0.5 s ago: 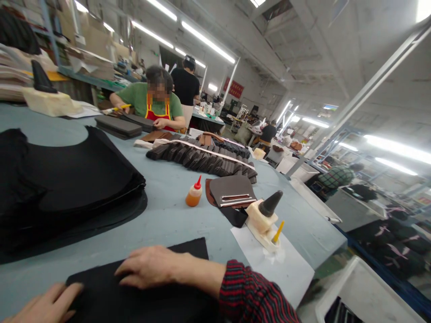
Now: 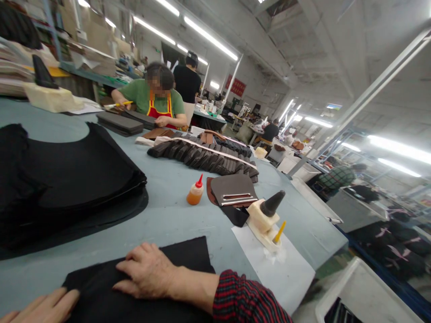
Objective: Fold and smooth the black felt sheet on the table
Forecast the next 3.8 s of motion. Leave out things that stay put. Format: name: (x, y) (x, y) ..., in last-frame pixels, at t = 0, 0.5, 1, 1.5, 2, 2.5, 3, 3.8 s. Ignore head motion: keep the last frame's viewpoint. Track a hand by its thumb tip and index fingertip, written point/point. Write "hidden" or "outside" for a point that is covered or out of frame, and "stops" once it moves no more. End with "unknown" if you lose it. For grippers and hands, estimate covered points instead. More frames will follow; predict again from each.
black felt sheet: (138, 287) (137, 315) outside outside outside (135, 321) (140, 316) (151, 311)
right hand: (109, 295)/(119, 266) (108, 289)/(130, 255) (130, 258)/(116, 265) (126, 266)/(100, 268) (161, 254)/(148, 256) (137, 258)/(127, 255) (204, 241)/(196, 243) (209, 248)/(199, 245)

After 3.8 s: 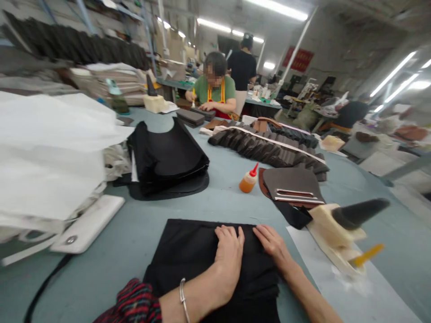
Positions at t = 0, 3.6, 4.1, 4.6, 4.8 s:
black felt sheet: (212, 269) (205, 243) (204, 244) (203, 259) (199, 265)
right hand: (260, 237)/(250, 231) (190, 238)/(194, 232) (187, 241)/(193, 225) (184, 239)/(197, 218) (185, 248)/(190, 220)

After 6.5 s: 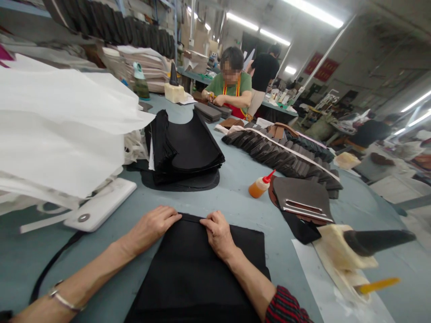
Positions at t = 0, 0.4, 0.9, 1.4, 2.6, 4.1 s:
black felt sheet: (201, 271) (204, 273) (210, 272) (214, 272) (209, 264) (206, 283)
left hand: (173, 221)/(182, 218) (176, 229)/(186, 218) (174, 237)/(184, 220) (179, 235)/(192, 221) (238, 245)/(250, 235) (186, 272)/(173, 274)
right hand: (208, 222)/(198, 222) (204, 226)/(194, 219) (256, 234)/(253, 230) (238, 230)/(231, 230) (271, 244)/(265, 241) (247, 228)/(242, 226)

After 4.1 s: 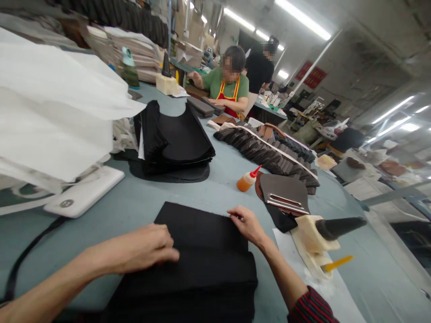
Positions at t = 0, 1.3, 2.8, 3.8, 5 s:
black felt sheet: (192, 265) (190, 254) (197, 251) (195, 248) (198, 258)
left hand: (173, 254)/(160, 256) (161, 210)/(169, 208) (177, 225)/(191, 214) (229, 234)/(237, 225) (179, 221)/(181, 216)
right hand: (232, 217)/(228, 216) (196, 212)/(187, 212) (248, 230)/(240, 225) (247, 235)/(243, 231) (246, 230)/(239, 226)

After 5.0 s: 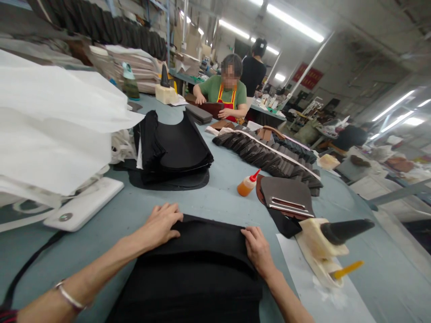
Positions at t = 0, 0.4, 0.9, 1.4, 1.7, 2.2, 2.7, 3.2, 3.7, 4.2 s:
black felt sheet: (199, 267) (193, 269) (188, 266) (192, 261) (191, 262) (189, 267) (200, 262) stops
left hand: (179, 229)/(181, 224) (164, 246)/(165, 252) (161, 236)/(163, 235) (164, 213)/(168, 215) (161, 217)/(168, 215) (166, 222)/(176, 213) (175, 233)/(193, 219) (190, 235)/(203, 221) (189, 235)/(202, 221) (209, 237)/(216, 226)
right hand: (248, 236)/(241, 232) (219, 226)/(213, 227) (186, 233)/(191, 227) (194, 218)/(187, 219) (195, 218)/(186, 219) (189, 223)/(177, 215) (250, 233)/(244, 232) (259, 229)/(251, 226) (246, 231)/(240, 231) (249, 238)/(244, 232)

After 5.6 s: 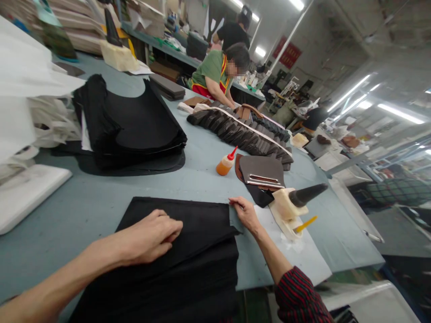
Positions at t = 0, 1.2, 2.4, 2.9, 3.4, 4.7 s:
black felt sheet: (172, 251) (170, 267) (166, 246) (167, 243) (169, 242) (173, 242)
right hand: (236, 203)/(229, 202) (202, 246)/(199, 251) (162, 213)/(159, 207) (159, 209)/(166, 194) (168, 200)/(159, 202) (192, 204)/(188, 196)

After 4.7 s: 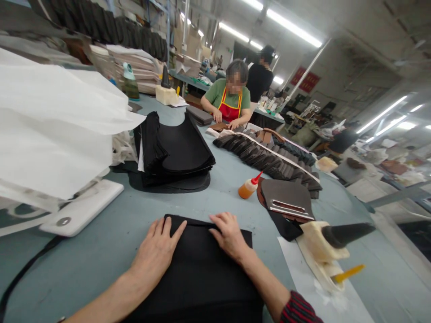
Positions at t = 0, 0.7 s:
left hand: (167, 236)/(185, 220) (199, 241)/(210, 229)
right hand: (216, 229)/(213, 219) (253, 238)/(244, 234)

